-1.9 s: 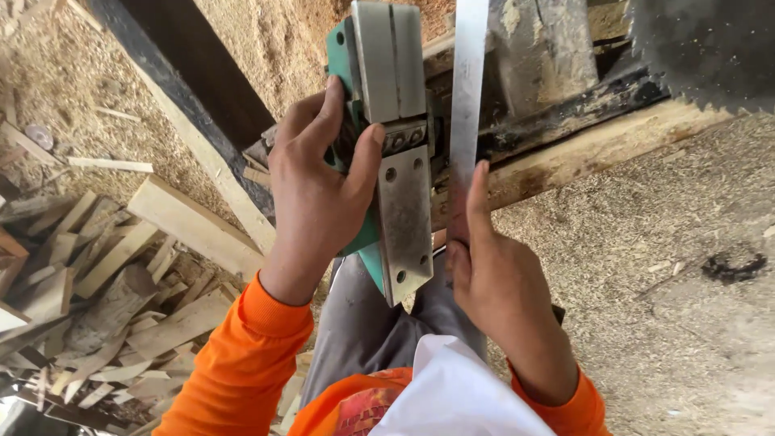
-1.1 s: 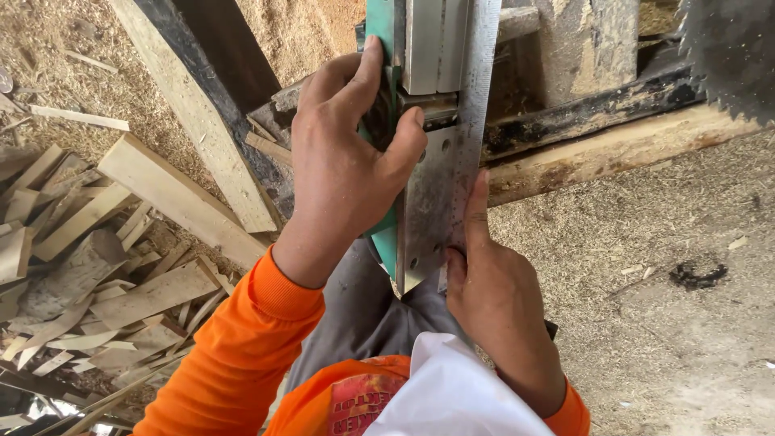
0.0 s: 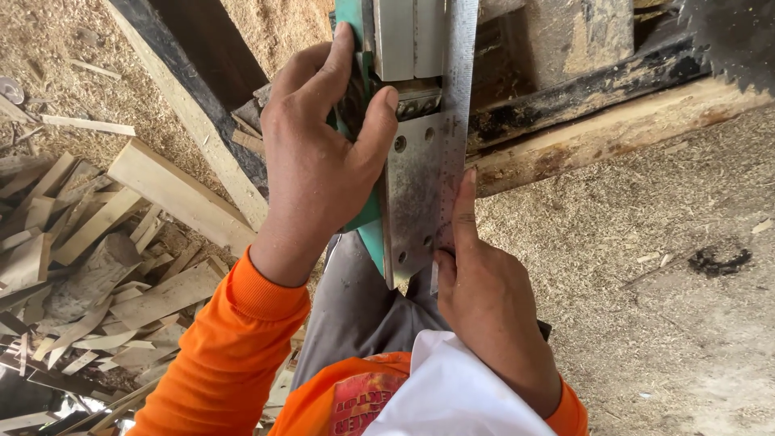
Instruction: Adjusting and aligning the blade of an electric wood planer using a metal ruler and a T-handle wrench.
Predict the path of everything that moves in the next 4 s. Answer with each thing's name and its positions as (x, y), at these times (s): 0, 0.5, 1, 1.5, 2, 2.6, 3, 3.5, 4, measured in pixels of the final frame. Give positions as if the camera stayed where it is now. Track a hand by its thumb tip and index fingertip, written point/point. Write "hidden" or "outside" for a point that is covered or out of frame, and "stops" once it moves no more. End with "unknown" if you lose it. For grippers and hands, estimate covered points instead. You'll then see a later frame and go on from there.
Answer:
steel ruler: (455, 103) (455, 107) (457, 105) (406, 104) (411, 107) (604, 58) (617, 64) (631, 45) (458, 44)
left hand: (384, 95)/(344, 32) (386, 101)/(344, 38) (387, 98)/(346, 33) (353, 81)/(344, 37) (371, 92)/(349, 32) (388, 94)/(358, 24) (391, 94)/(362, 27) (390, 92)/(361, 23) (377, 76)/(360, 19)
right hand: (438, 259)/(483, 175) (439, 263)/(482, 176) (442, 265)/(487, 180) (399, 285)/(434, 184) (405, 290)/(439, 192) (497, 83)/(526, 99) (499, 80)/(526, 96) (495, 81)/(513, 97) (436, 193)/(509, 86)

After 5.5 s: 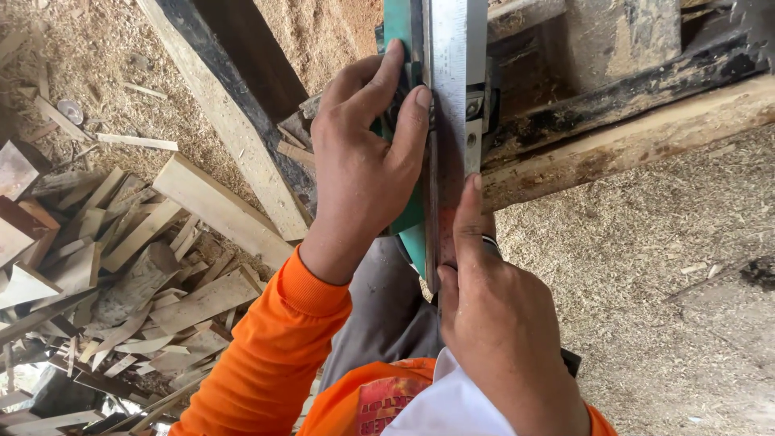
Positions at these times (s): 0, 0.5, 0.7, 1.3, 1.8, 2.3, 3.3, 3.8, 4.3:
green electric wood planer: (430, 127) (433, 126) (429, 124) (440, 125) (446, 124) (446, 122) (433, 132) (435, 130) (444, 124)
steel ruler: (451, 103) (453, 98) (452, 99) (643, 71) (677, 98) (631, 66) (449, 103) (472, 91) (662, 53)
left hand: (420, 94)/(396, 42) (418, 101)/(396, 41) (405, 96)/(391, 39) (428, 105)/(398, 39) (426, 107)/(400, 36) (425, 98)/(400, 37) (418, 95)/(399, 45) (423, 101)/(399, 41) (426, 104)/(402, 37)
right hand: (440, 273)/(479, 172) (440, 273)/(480, 172) (439, 267)/(485, 166) (547, 82)/(577, 91) (542, 94)/(574, 99) (529, 136)/(582, 108) (443, 272)/(477, 172) (457, 252)/(500, 164) (545, 78)/(582, 83)

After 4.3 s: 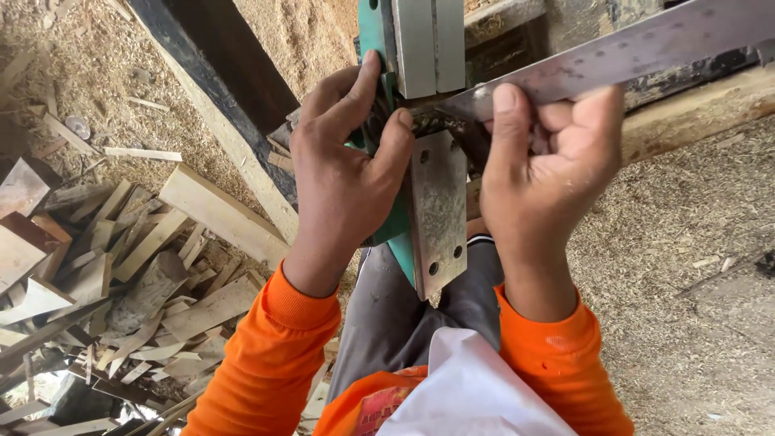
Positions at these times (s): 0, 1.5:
steel ruler: (624, 58) (502, 64)
left hand: (401, 115)/(374, 52) (391, 101)/(373, 47)
right hand: (513, 86)/(550, 89) (472, 176)/(540, 76)

